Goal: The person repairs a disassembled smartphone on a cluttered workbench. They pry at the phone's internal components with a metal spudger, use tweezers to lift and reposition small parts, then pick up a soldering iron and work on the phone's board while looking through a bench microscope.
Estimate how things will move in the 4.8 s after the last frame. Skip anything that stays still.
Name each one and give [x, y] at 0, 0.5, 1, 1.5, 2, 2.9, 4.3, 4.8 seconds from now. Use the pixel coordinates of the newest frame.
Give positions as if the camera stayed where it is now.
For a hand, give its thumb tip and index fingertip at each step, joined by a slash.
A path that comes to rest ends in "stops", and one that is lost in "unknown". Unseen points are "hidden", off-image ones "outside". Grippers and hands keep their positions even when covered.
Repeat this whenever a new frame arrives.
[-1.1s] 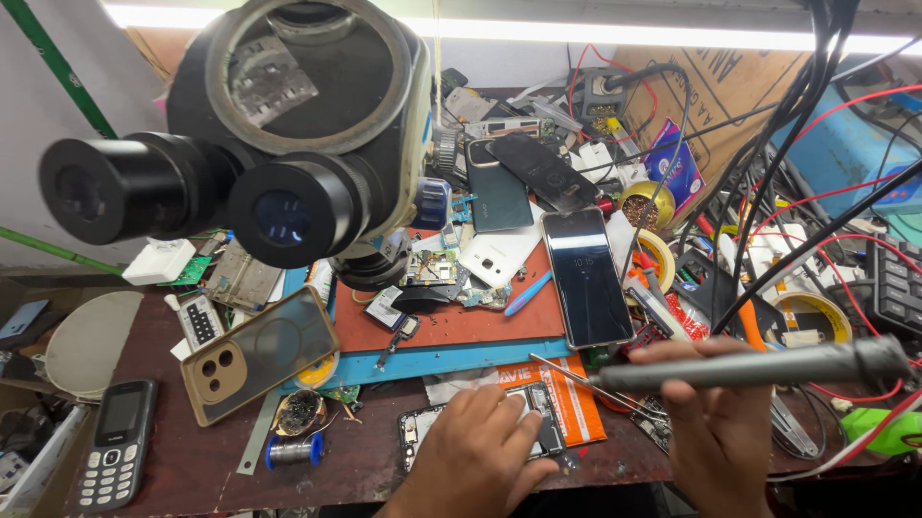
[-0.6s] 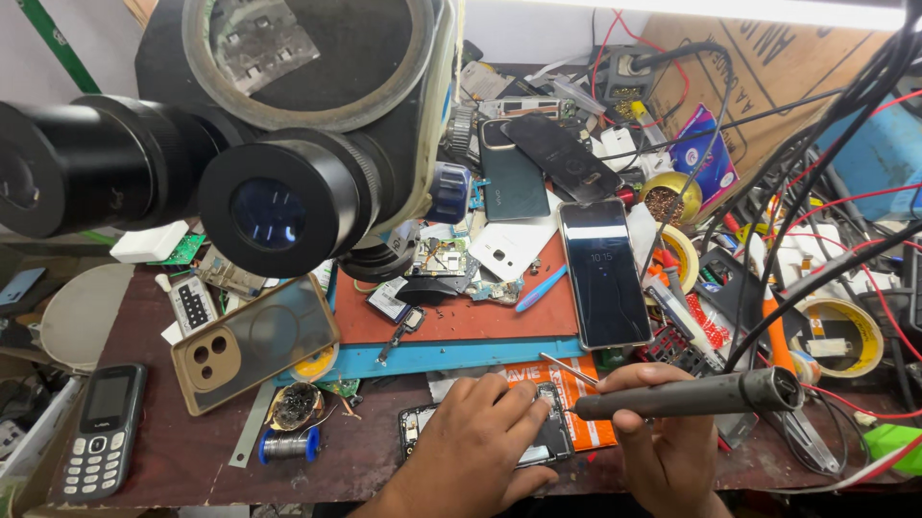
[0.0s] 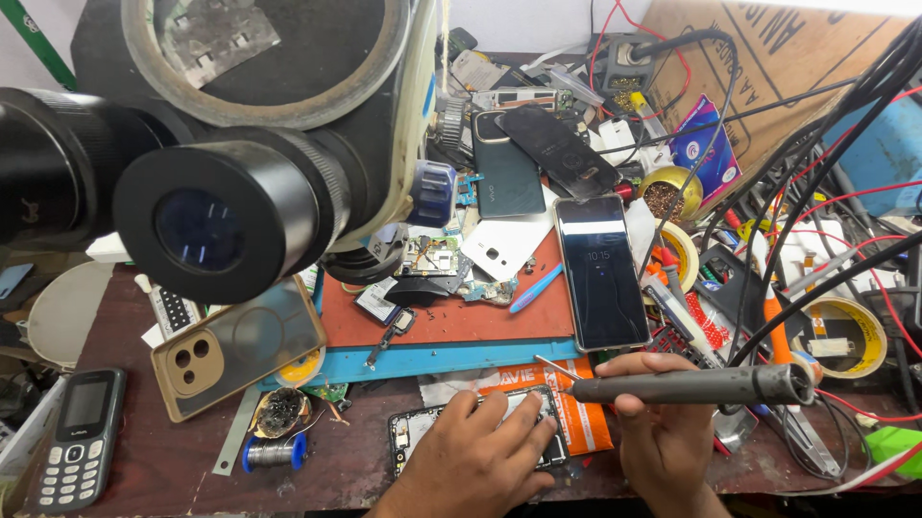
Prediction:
grey electric screwdriver: [689, 387] [670, 410] [658, 416] [633, 415] [613, 404] [599, 403] [685, 378] [687, 385]
left hand: [544, 491]/[548, 421] [547, 490]/[559, 444] [545, 502]/[556, 446] [547, 497]/[559, 443] [546, 495]/[555, 444] [548, 488]/[551, 442] [519, 403]/[521, 401] [511, 393]/[521, 393]
right hand: [624, 397]/[647, 357] [608, 421]/[632, 377] [598, 429]/[620, 383] [574, 429]/[596, 391] [563, 428]/[578, 386] [558, 426]/[570, 388] [671, 390]/[666, 352] [670, 396]/[668, 355]

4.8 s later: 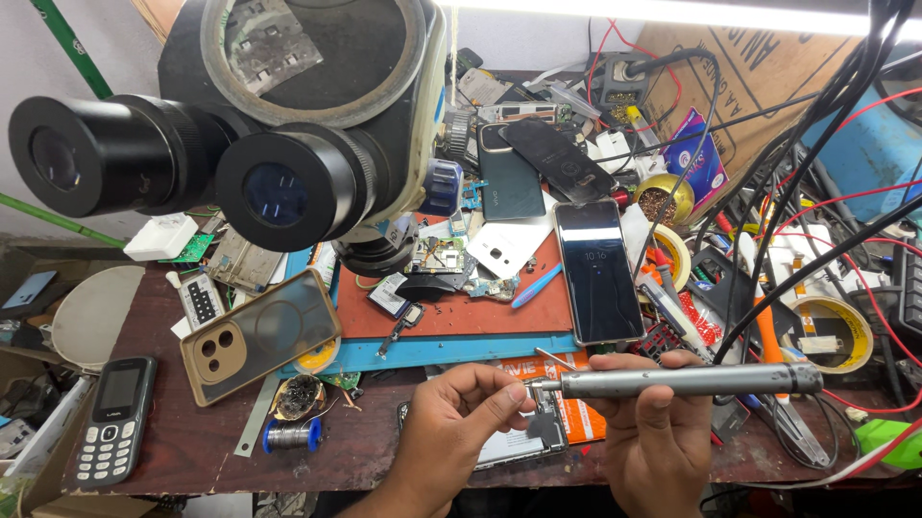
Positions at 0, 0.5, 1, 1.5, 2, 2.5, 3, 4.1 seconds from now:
grey electric screwdriver: [683, 381] [695, 384] [683, 435] [656, 413] [661, 420] [628, 421] [629, 402] [680, 411]
left hand: [514, 389]/[524, 390] [530, 412]/[531, 404] [544, 469]/[554, 431] [548, 455]/[552, 426] [550, 456]/[554, 429] [547, 458]/[554, 431] [545, 457]/[552, 431] [462, 316]/[452, 319]
right hand: [666, 392]/[665, 353] [664, 397]/[665, 362] [619, 444]/[650, 398] [605, 422]/[635, 386] [605, 430]/[636, 391] [582, 437]/[604, 403] [581, 423]/[603, 392] [643, 415]/[657, 379]

